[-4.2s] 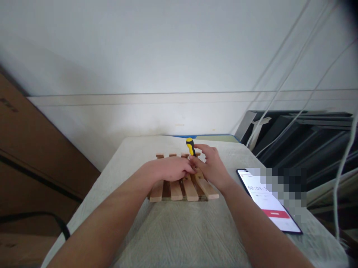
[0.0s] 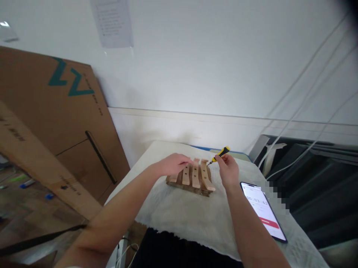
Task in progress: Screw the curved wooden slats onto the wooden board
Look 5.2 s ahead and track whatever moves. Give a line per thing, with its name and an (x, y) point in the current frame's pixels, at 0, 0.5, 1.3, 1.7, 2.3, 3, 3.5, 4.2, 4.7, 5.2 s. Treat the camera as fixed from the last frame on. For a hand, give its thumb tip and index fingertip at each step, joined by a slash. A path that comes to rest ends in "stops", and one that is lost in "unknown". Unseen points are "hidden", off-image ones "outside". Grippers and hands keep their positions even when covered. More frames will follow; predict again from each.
yellow and black screwdriver: (219, 155) (200, 156) (173, 169) (240, 148) (224, 168) (218, 170) (218, 169) (219, 169) (226, 157) (220, 157)
small dark screw: hidden (153, 178) (161, 169) (201, 167) (205, 168) (205, 175) stops
left hand: (187, 164)/(194, 167) (148, 167)/(153, 165) (158, 169)/(161, 168) (199, 166)/(201, 167) (202, 168)/(203, 169) (203, 172)/(205, 176) (204, 171)/(205, 175) (205, 173)/(206, 177) stops
right hand: (216, 154)/(218, 158) (194, 158)/(195, 153) (164, 173)/(167, 167) (230, 149)/(233, 145) (220, 162)/(218, 166) (211, 165)/(211, 168) (209, 166)/(211, 167) (216, 164)/(215, 166) (224, 154)/(222, 155) (216, 159)/(216, 158)

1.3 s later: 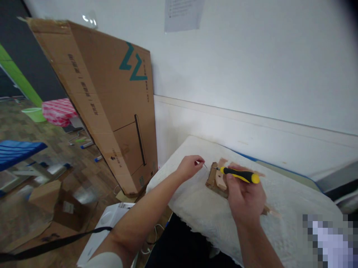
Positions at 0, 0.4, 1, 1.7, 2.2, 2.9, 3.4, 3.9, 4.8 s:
yellow and black screwdriver: (237, 174) outside (300, 192) (284, 191) (284, 189) (286, 190) (312, 180) (299, 177) (284, 178)
small dark screw: (205, 166) (268, 181) (268, 183) (265, 190) stops
left hand: (201, 165)/(203, 164) (264, 179)/(265, 181) (262, 181)/(263, 183) (262, 187)/(264, 191) (264, 186)/(264, 191) (263, 188)/(263, 193) (262, 190)/(262, 194) (261, 190)/(259, 193) (258, 191)/(258, 193)
right hand: (226, 176)/(227, 170) (346, 176)/(351, 171) (294, 183)/(289, 187) (272, 181)/(272, 184) (270, 181)/(272, 183) (281, 182)/(279, 184) (311, 175)/(300, 175) (293, 177)/(290, 176) (280, 178)/(277, 179)

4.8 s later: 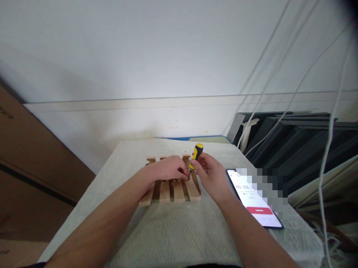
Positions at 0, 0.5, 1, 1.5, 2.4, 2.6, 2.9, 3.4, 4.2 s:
yellow and black screwdriver: (195, 158) (194, 157) (196, 158) (196, 158) (193, 157) (195, 158) (193, 157) (187, 158) (191, 157)
right hand: (192, 161)/(192, 162) (190, 159)/(189, 161) (189, 160)/(191, 161) (190, 162)/(191, 161) (192, 162)/(189, 160) (190, 163)/(193, 161) (191, 163)/(191, 161) (191, 165)/(187, 153) (190, 160)/(189, 156)

